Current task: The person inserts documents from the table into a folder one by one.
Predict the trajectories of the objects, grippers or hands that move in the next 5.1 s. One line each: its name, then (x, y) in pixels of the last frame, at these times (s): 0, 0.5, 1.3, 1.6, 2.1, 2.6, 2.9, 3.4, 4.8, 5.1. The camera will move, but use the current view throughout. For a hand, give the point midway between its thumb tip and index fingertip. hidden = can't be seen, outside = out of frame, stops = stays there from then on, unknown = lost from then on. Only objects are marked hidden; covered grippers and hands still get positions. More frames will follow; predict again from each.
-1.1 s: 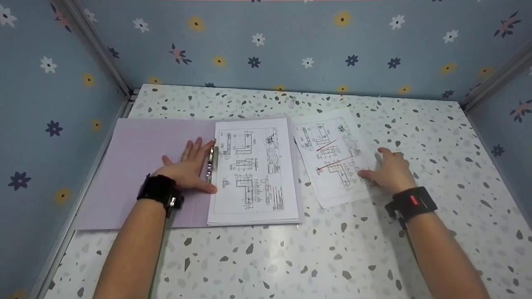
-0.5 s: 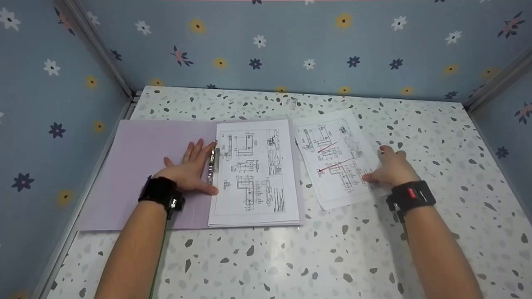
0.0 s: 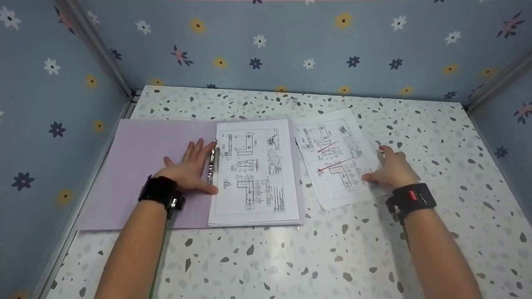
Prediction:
technical drawing sheet with red lines: (339, 159) (349, 152) (294, 145) (268, 165) (253, 171) stops
right hand: (366, 158) (379, 158) (316, 161) (294, 171) (276, 181) (275, 182) (277, 183) (287, 169) (211, 134) (208, 134)

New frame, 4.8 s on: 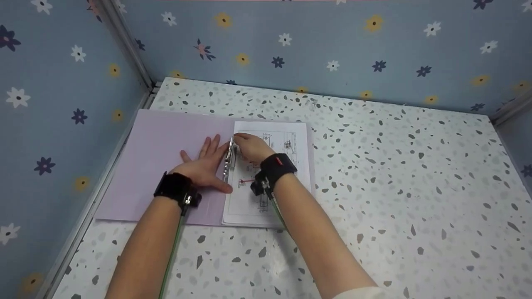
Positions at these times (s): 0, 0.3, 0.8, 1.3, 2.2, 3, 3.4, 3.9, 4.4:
lilac folder with metal clip: (215, 169) (215, 169) (215, 169) (215, 169) (215, 169) (215, 169) (215, 169) (213, 167) (240, 169)
left hand: (225, 162) (224, 162) (225, 162) (227, 163) (226, 163) (213, 153) (108, 140) (82, 143) (189, 163)
right hand: (229, 131) (226, 131) (216, 144) (212, 159) (218, 164) (287, 183) (287, 183) (288, 184) (295, 180)

